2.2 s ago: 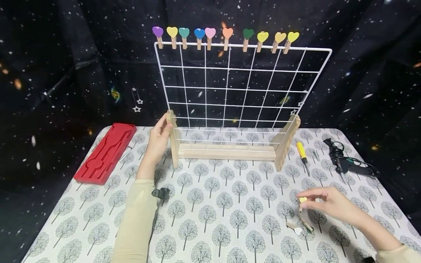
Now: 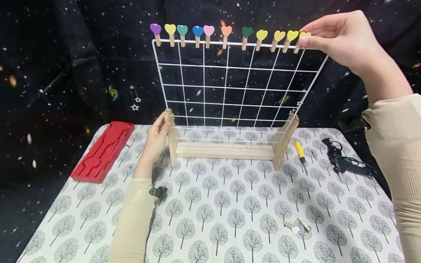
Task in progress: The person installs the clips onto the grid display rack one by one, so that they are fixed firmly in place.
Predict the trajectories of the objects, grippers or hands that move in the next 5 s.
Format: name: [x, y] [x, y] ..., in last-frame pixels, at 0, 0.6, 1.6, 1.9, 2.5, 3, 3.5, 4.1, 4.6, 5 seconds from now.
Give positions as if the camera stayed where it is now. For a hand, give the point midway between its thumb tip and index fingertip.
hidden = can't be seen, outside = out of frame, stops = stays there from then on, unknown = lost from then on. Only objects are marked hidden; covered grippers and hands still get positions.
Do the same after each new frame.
white heart wooden clip: [292, 227] [292, 227] [291, 225] [289, 227] [289, 221] [290, 208] [297, 150] [337, 41] [316, 42] [315, 42]
right hand: [297, 42] [291, 120] [287, 224] [286, 226] [287, 218] [287, 205] [298, 151] [334, 41] [318, 37] [314, 39]

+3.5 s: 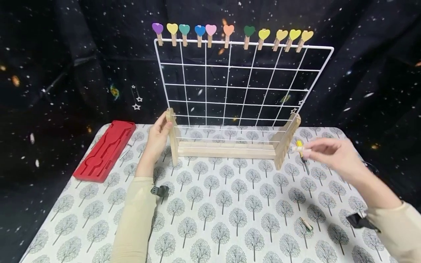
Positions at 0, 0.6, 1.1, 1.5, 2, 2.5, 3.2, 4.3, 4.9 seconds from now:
white heart wooden clip: [299, 149] [340, 40] [318, 41] stops
green heart wooden clip: [307, 225] [307, 225] [307, 225] [307, 225] [307, 225] [307, 225] [308, 224] [304, 210] [301, 212]
right hand: [300, 151] [336, 40] [321, 36] [316, 38] [326, 47] [295, 158] [301, 224] [295, 213] [298, 207]

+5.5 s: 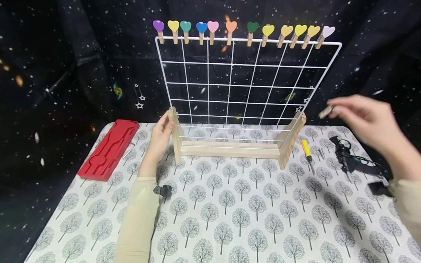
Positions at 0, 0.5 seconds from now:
green heart wooden clip: [326, 112] [348, 29]
right hand: [326, 110] [350, 20]

